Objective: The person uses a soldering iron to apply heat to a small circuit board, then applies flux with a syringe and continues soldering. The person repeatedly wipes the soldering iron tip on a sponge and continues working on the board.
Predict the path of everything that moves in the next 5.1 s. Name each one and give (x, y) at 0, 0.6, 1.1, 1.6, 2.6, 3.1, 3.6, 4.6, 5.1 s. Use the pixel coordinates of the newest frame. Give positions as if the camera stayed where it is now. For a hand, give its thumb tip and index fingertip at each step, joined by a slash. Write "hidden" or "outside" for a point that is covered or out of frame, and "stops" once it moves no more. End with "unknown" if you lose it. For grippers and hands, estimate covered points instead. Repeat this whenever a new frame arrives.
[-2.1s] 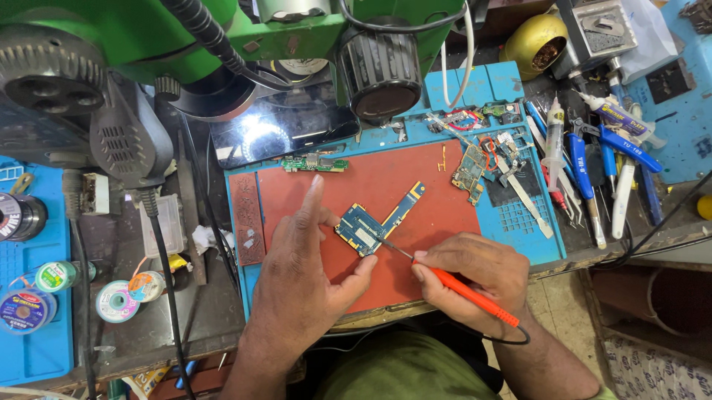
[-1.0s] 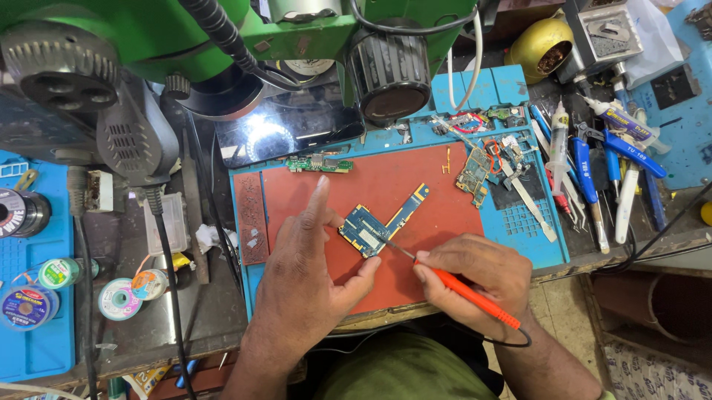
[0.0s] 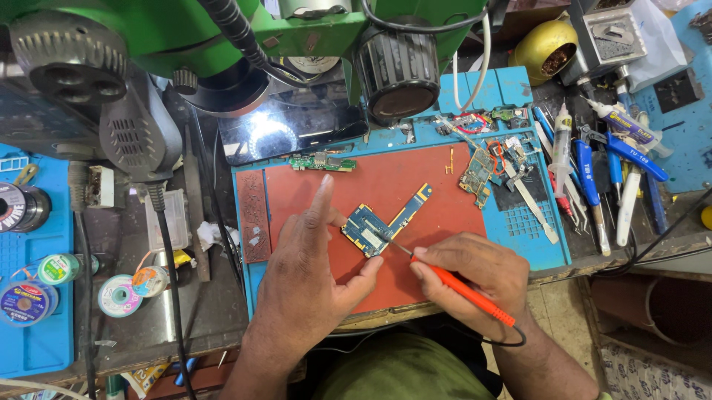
orange-handled soldering iron: (458, 288) (455, 287) (455, 282) (451, 285) (462, 285) (460, 281) (456, 279) (452, 275) (450, 273)
right hand: (418, 266)/(422, 252) (416, 266)/(419, 250) (415, 263)/(420, 246) (415, 266)/(416, 248) (421, 257)/(424, 247) (418, 257)/(419, 245) (416, 257)/(418, 243) (410, 257)/(413, 239) (407, 257)/(409, 235)

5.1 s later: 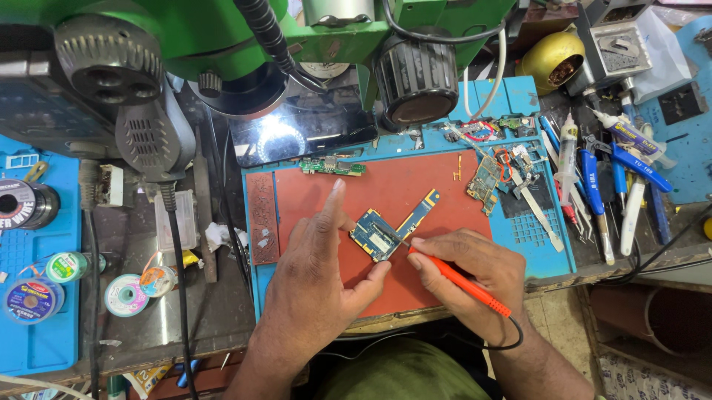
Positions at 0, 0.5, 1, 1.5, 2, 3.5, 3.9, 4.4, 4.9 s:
orange-handled soldering iron: (456, 279) (454, 282) (480, 306) (474, 306) (470, 306) (465, 303) (464, 300) stops
right hand: (414, 262)/(416, 240) (416, 263)/(419, 242) (440, 278)/(442, 269) (432, 280)/(435, 269) (432, 280)/(435, 270) (427, 277)/(431, 265) (424, 279)/(428, 264) stops

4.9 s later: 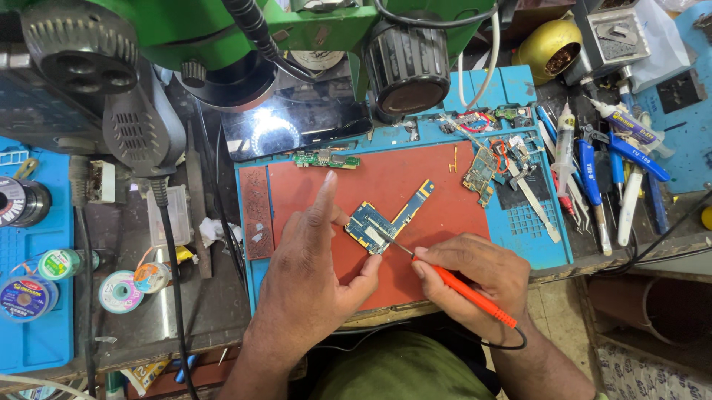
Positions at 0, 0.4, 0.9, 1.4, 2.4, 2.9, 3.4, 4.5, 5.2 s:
orange-handled soldering iron: (458, 288) (457, 288) (452, 291) (453, 284) (452, 285) (493, 263) (451, 274) (471, 268) (487, 268)
blue L-shaped circuit board: (379, 227) (380, 227) (379, 226) (379, 226) (380, 226) (381, 225) (380, 225) (379, 225) (389, 255)
left hand: (373, 260)/(327, 171) (374, 260)/(327, 172) (374, 261)/(326, 173) (374, 261)/(327, 173) (375, 260)/(328, 172) (374, 259)/(327, 171) (374, 259)/(325, 171) (384, 265)/(326, 173) (373, 276)/(346, 177)
right hand: (417, 268)/(422, 254) (418, 268)/(420, 252) (415, 268)/(418, 255) (413, 269)/(416, 251) (415, 267)/(418, 248) (450, 249)/(445, 234) (410, 252)/(409, 235) (428, 246)/(428, 232) (448, 256)/(444, 243)

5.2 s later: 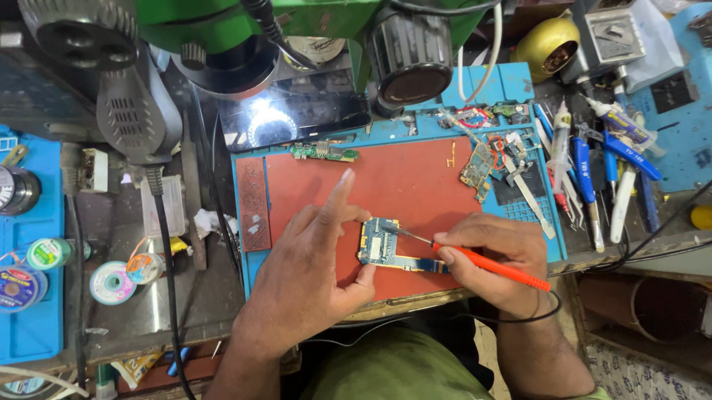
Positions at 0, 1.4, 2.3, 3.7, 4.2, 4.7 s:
orange-handled soldering iron: (483, 263) (473, 256) stops
right hand: (444, 251)/(440, 238) (436, 252)/(431, 236) (436, 244)/(435, 229) (433, 250)/(427, 233) (435, 249)/(430, 233) (437, 248)/(433, 231)

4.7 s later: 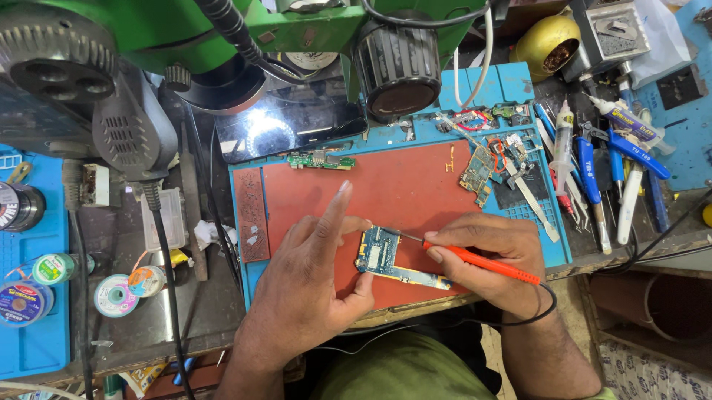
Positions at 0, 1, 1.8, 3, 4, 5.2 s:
orange-handled soldering iron: (473, 260) (471, 260) (473, 268) (473, 267) (518, 251) (350, 311)
left hand: (368, 279)/(340, 181) (367, 280)/(341, 181) (368, 279)/(340, 181) (367, 281)/(341, 181) (370, 279)/(347, 184) (269, 279)/(215, 240)
right hand: (438, 253)/(434, 237) (438, 253)/(433, 237) (438, 261)/(430, 243) (436, 262)/(429, 244) (487, 233)/(479, 226) (322, 294)/(312, 274)

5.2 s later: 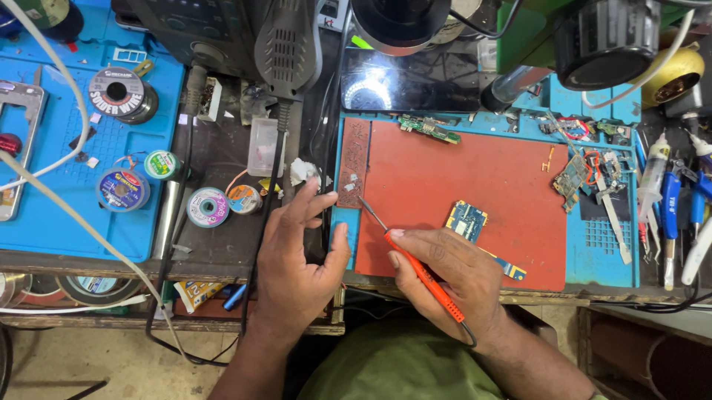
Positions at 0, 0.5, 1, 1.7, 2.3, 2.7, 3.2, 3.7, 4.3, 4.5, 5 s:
orange-handled soldering iron: (424, 277) (425, 271) (422, 276) (405, 277) (394, 276) (395, 269) (410, 270) (412, 268) (406, 267) (412, 268) (405, 271)
left hand: (343, 230)/(313, 178) (343, 231)/(315, 180) (345, 232)/(316, 182) (338, 232)/(304, 186) (325, 233)/(283, 188) (314, 229)/(267, 191) (338, 229)/(301, 186) stops
right hand: (396, 256)/(396, 233) (397, 256)/(397, 229) (394, 259)/(392, 233) (380, 266)/(378, 237) (372, 268)/(374, 238) (368, 262)/(372, 233) (380, 259)/(378, 230) stops

